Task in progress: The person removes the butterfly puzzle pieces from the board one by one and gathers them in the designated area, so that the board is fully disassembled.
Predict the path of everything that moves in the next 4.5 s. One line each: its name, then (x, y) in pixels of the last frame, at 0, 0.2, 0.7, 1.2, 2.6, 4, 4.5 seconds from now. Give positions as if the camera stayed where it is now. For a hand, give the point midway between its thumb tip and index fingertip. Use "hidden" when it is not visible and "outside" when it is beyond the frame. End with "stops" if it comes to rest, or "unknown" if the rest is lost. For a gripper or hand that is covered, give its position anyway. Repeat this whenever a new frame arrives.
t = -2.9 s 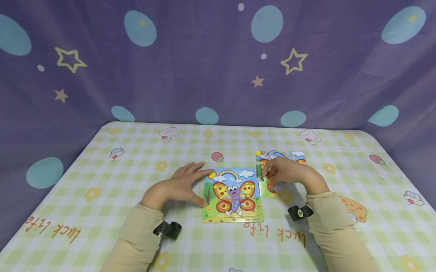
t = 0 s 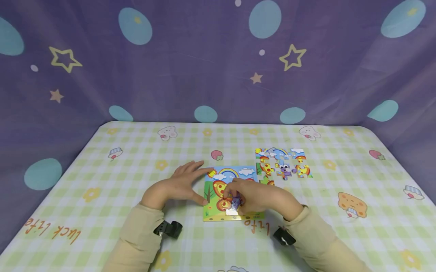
puzzle piece with purple butterfly body and feet: (233, 206) (233, 206) (232, 206) (232, 206) (235, 202) (252, 187) (268, 176)
right hand: (229, 205) (229, 205) (230, 205) (230, 206) (233, 202) (250, 187) (265, 176)

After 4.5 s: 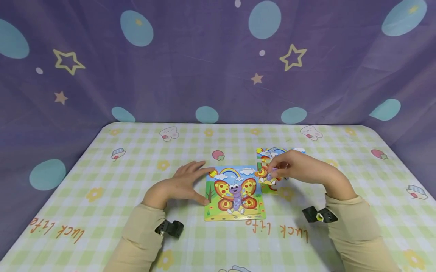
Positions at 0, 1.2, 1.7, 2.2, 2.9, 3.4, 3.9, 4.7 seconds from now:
puzzle piece with purple butterfly body and feet: (268, 176) (287, 181) (288, 184) stops
right hand: (265, 176) (283, 181) (283, 185) (285, 185) (284, 181) (267, 182) (255, 191) (245, 201)

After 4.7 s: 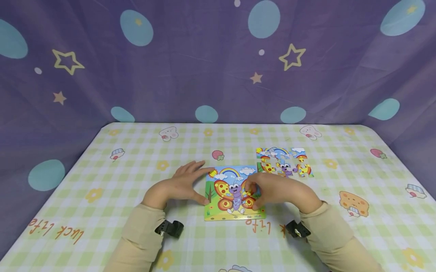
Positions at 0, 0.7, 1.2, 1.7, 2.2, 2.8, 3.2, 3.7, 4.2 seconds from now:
corner puzzle piece with red-orange wing: (253, 206) (253, 205) (252, 205) (253, 202) (258, 200) (280, 196) (291, 191) (295, 188) hidden
right hand: (245, 201) (244, 203) (245, 203) (247, 198) (256, 193) (276, 189) (286, 183) (292, 180) unknown

